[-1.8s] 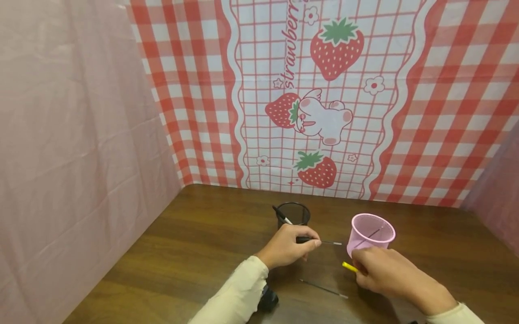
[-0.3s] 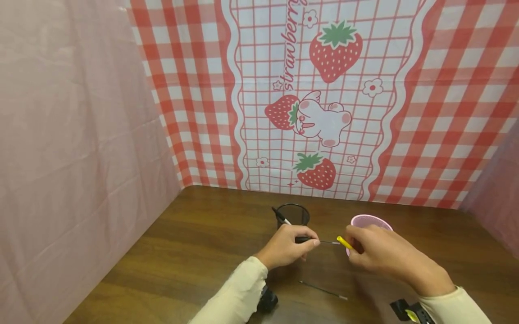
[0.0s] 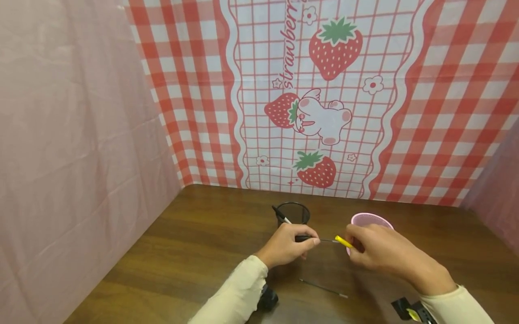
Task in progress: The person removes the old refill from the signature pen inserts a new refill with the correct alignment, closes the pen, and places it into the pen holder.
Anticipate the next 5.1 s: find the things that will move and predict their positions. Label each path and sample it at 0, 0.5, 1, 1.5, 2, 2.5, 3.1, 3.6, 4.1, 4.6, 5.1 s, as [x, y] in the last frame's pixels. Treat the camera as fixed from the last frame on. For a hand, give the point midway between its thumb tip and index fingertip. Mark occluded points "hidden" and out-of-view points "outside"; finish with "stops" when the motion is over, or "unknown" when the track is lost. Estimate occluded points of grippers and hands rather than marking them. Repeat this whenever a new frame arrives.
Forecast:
yellow pen barrel: [346, 243] [343, 239] [350, 235] [350, 236] [349, 238] [346, 241] [341, 242] [337, 241] [336, 239] stops
right hand: [353, 247] [351, 244] [359, 242] [358, 243] [356, 244] [352, 244] [345, 244] [342, 243] [341, 242] [342, 240] [343, 238]

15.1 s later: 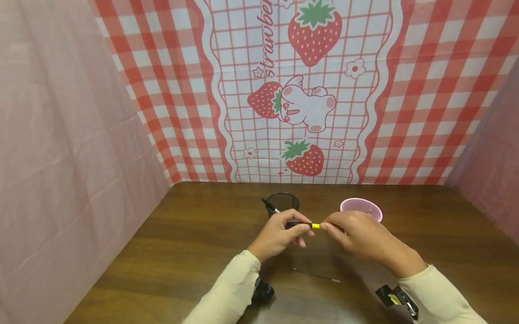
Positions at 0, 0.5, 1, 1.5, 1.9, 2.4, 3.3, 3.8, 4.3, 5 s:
yellow pen barrel: [318, 226] [318, 224] [327, 221] [326, 222] [327, 224] [324, 224] [325, 225] [325, 225] [327, 227] [329, 227]
right hand: [325, 228] [325, 223] [336, 224] [330, 226] [334, 228] [334, 228] [339, 230] [340, 230] [340, 230] [336, 229]

